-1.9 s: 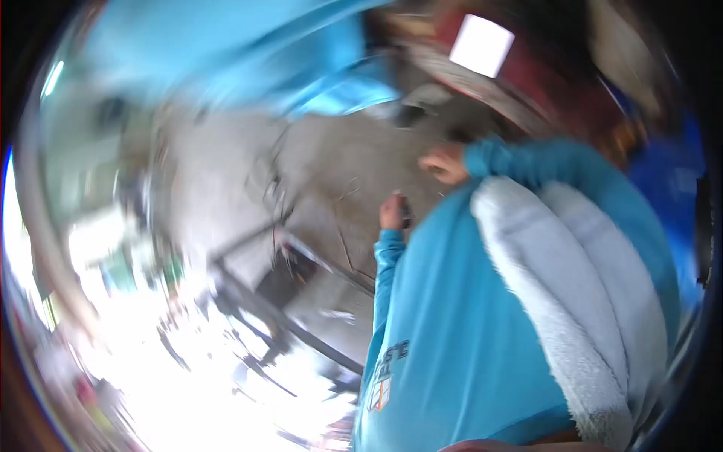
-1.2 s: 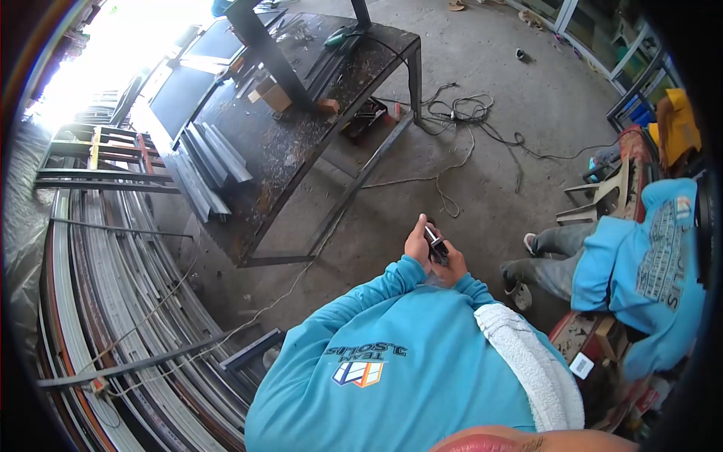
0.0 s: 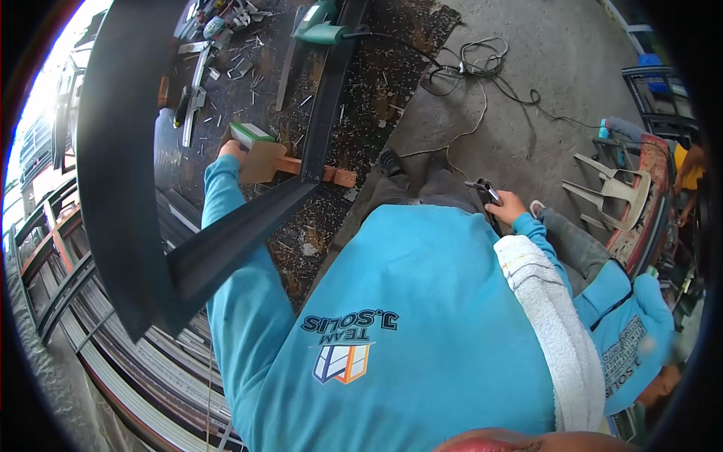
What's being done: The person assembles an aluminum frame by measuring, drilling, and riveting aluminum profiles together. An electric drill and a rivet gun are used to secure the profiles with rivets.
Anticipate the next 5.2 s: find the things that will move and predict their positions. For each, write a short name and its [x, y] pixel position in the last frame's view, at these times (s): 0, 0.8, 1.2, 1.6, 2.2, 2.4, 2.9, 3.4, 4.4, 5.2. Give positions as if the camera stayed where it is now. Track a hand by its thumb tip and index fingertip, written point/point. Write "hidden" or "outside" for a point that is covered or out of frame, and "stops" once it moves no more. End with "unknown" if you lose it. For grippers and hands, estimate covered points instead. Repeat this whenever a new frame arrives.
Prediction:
hand rivet gun: [488, 194] [452, 144] [404, 83] [320, 92] [252, 108] stops
assembled dark aluminum frame: [226, 232] [226, 232] [226, 232] [226, 232] [259, 208] [272, 190] [275, 195] [311, 145] [307, 124] [265, 141]
green electric drill: [317, 25] [317, 25] [317, 25] [317, 25] [311, 23] [311, 22] [375, 68] [396, 38] [386, 35] [386, 35]
wooden block: [322, 172] [322, 172] [322, 172] [322, 172] [322, 172] [322, 172] [322, 172] [322, 172] [305, 186] [304, 181]
left hand: [248, 152]/[238, 148] [239, 151]/[236, 145] [231, 146]/[230, 141] [254, 217]/[251, 215] [232, 264]/[197, 237] [208, 251]/[180, 231] [177, 223]/[155, 222] [191, 260]/[164, 253] [325, 184]/[319, 189] [337, 181]/[327, 197]
right hand: [487, 207]/[495, 203] [460, 159]/[456, 142] [413, 103]/[386, 77] [222, 108]/[221, 96] [326, 54]/[309, 21] [314, 54]/[314, 13] [437, 105]/[389, 57] [419, 76]/[405, 43] unknown

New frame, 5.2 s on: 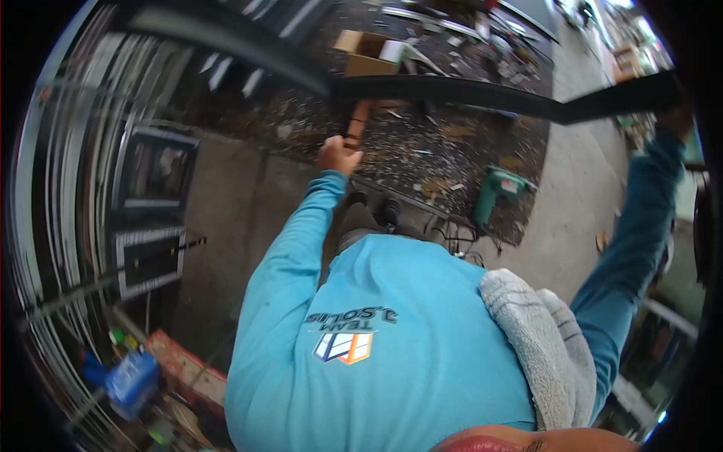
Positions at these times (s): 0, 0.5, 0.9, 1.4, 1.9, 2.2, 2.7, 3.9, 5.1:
assembled dark aluminum frame: [407, 88] [232, 82] [117, 297] [103, 297] [108, 269] [129, 242] [136, 209] [136, 193] hidden
left hand: [362, 153]/[345, 145] [221, 191]/[215, 192] [91, 255]/[84, 240] [108, 314]/[92, 288] [185, 293]/[192, 289] [228, 293]/[236, 288] [189, 292]/[195, 290] [146, 255]/[159, 258] [275, 232]/[275, 225]

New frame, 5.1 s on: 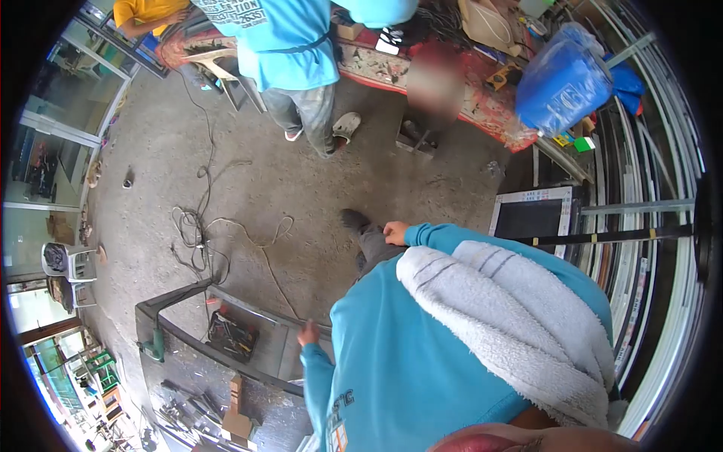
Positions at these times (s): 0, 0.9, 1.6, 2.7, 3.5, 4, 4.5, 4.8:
green electric drill: [152, 345] [152, 345] [152, 345] [152, 345] [152, 345] [142, 346] [111, 343] [138, 388]
short dark aluminum profile: hidden [247, 450] outside outside [194, 423] [161, 409] [167, 412] [179, 417]
left hand: [307, 315]/[311, 318] [240, 315]/[241, 320] outside outside [255, 421]/[247, 427] [219, 395]/[216, 406] [191, 371]/[189, 376] [192, 373]/[191, 379]
right hand: [385, 240]/[384, 232] [270, 173]/[269, 171] [207, 271]/[205, 269] outside [169, 379]/[158, 383] [152, 352]/[135, 343] [105, 343]/[111, 344] [132, 396]/[136, 392]

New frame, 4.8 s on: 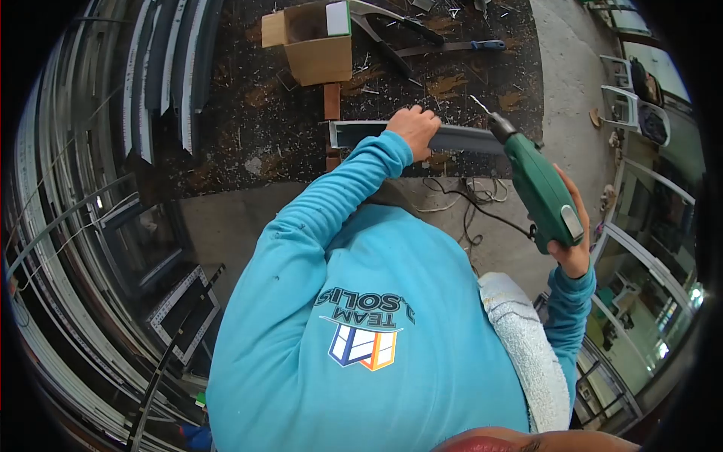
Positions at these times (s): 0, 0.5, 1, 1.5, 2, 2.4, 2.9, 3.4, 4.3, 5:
green electric drill: [542, 190] [393, 150] [364, 147] [360, 160] [379, 145] [385, 144] [381, 153] [376, 164] [557, 103] [502, 101]
short dark aluminum profile: [435, 137] [382, 117] [371, 116] [374, 113] [317, 132] [313, 138] [316, 135] [325, 129] [466, 142] [419, 156]
left hand: [425, 147]/[430, 127] [430, 125]/[426, 118] [428, 132]/[422, 120] [425, 130]/[423, 120] [432, 132]/[428, 116] [432, 131]/[427, 114] [428, 138]/[424, 118] [426, 139]/[423, 119] [406, 142]/[418, 115] [379, 147]/[381, 111]
right hand: [552, 242]/[555, 169] [405, 185]/[374, 108] [359, 172]/[339, 108] [367, 176]/[322, 116] [387, 163]/[330, 116] [385, 172]/[333, 120] [374, 178]/[327, 129] [375, 175]/[328, 134] [558, 128]/[573, 97] [433, 163]/[420, 127]

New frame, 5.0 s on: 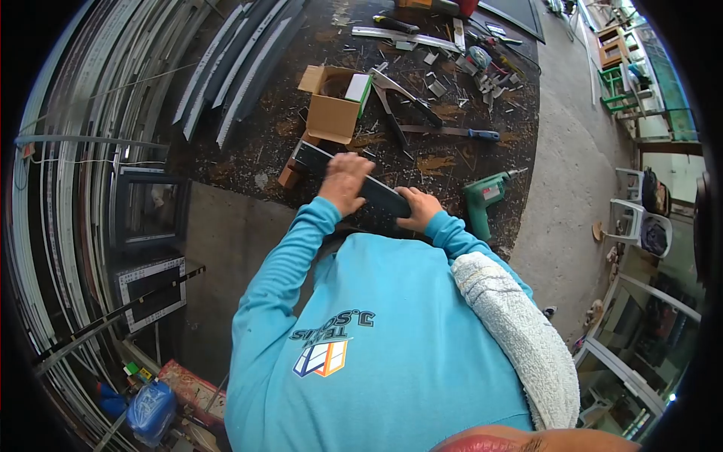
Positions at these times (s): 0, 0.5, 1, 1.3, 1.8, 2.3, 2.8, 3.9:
wooden block: [293, 169] [308, 125] [294, 142] [313, 163] [314, 162] [312, 162] hidden [325, 162]
short dark aluminum profile: [356, 183] [359, 175] [368, 115] [456, 18] [509, 18] [514, 21] [595, 95] [466, 370]
left hand: [358, 195]/[366, 166] [296, 171]/[287, 161] [292, 178]/[282, 172] [307, 192]/[294, 183] [308, 193]/[293, 186] [307, 193]/[292, 186] [430, 171]/[433, 141] [385, 344]/[392, 347]
right hand: [400, 223]/[398, 190] [414, 229]/[412, 186] [428, 210]/[433, 161] [449, 152]/[489, 108] [474, 136]/[516, 104] [479, 137]/[521, 109] [516, 178]/[565, 170] [451, 388]/[466, 399]

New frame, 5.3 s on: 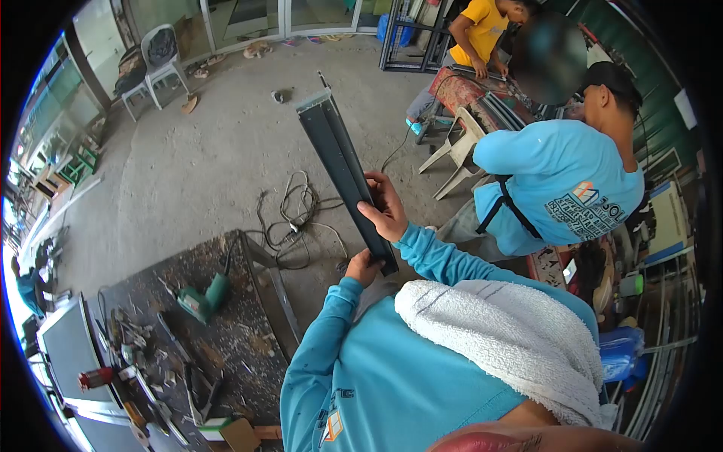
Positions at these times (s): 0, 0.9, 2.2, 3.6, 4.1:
short dark aluminum profile: [349, 184] [381, 63] [404, 10] [492, 20] [505, 37]
left hand: [379, 263]/[378, 256] [344, 123]/[343, 121] [391, 37]/[392, 38] [483, 24]/[485, 26] [508, 34]/[509, 38]
right hand: [359, 205]/[364, 174] [393, 43]/[400, 40] outside [490, 19]/[492, 21] [501, 43]/[504, 45]

